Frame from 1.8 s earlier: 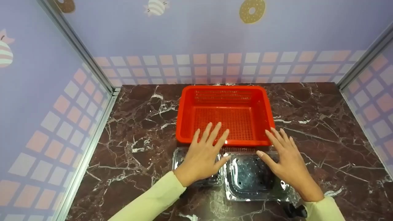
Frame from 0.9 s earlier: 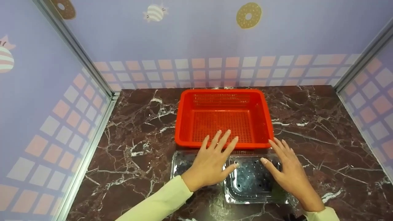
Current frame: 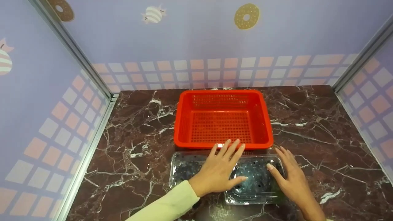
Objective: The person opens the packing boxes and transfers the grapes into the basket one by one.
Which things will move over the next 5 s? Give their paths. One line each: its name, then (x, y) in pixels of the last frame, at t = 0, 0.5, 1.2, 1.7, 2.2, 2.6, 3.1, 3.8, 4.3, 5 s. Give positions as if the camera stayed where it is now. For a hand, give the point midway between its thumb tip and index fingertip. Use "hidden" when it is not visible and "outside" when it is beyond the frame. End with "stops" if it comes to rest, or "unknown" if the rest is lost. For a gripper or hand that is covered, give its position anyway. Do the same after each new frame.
left hand: (244, 159) (247, 166) (253, 171) (255, 175) (255, 181) (255, 180) (256, 180) (256, 179) (256, 177) (255, 173)
right hand: (268, 154) (273, 157) (277, 163) (278, 169) (277, 175) (275, 183) (275, 185) (281, 183) (282, 182) (285, 185)

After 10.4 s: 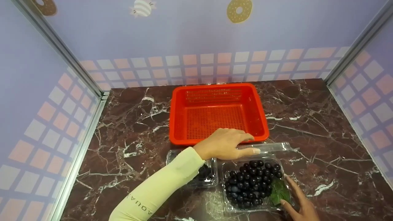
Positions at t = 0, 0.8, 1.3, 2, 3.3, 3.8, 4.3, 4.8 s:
left hand: (254, 143) (252, 143) (247, 141) (245, 136) (248, 133) (251, 135) (254, 140) (256, 149)

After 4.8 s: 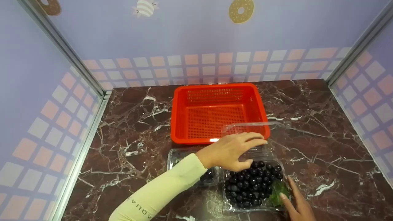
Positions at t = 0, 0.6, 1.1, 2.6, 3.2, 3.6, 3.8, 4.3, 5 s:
left hand: (257, 149) (256, 157) (255, 161) (257, 170) (258, 172) (259, 176) (259, 180) stops
right hand: (281, 180) (286, 184) (287, 190) (282, 184) stops

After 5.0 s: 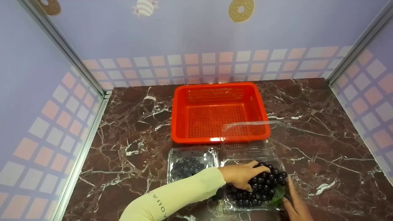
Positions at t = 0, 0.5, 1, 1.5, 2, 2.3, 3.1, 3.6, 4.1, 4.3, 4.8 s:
bunch of dark grapes with green leaf: (257, 184) (257, 183) (258, 183) (259, 182) (260, 180) (260, 177) (262, 171) (262, 167) (262, 164) (260, 163) (255, 158)
left hand: (260, 179) (258, 179) (258, 177) (259, 176) (259, 174) (259, 171) (258, 164) (257, 161) (256, 158) (255, 157) (249, 154)
right hand: (282, 182) (282, 182) (283, 182) (284, 184) (283, 182) (284, 181) (283, 182) (282, 180) (284, 180) (285, 180) (288, 177)

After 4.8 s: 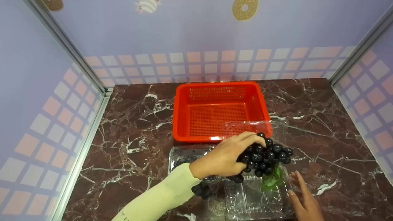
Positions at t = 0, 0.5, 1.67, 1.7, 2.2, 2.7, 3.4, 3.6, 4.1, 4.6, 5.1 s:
bunch of dark grapes with green leaf: (257, 158) (252, 154) (242, 150) (242, 150) (236, 146) (228, 140) (223, 126) (220, 122) (218, 114) (216, 107) (214, 101)
left hand: (251, 154) (243, 150) (232, 145) (232, 145) (226, 142) (218, 137) (210, 123) (208, 120) (206, 113) (205, 105) (203, 99)
right hand: (289, 177) (291, 171) (284, 160) (284, 159) (280, 156) (274, 154) (271, 152) (270, 152) (265, 154) (262, 155) (261, 156)

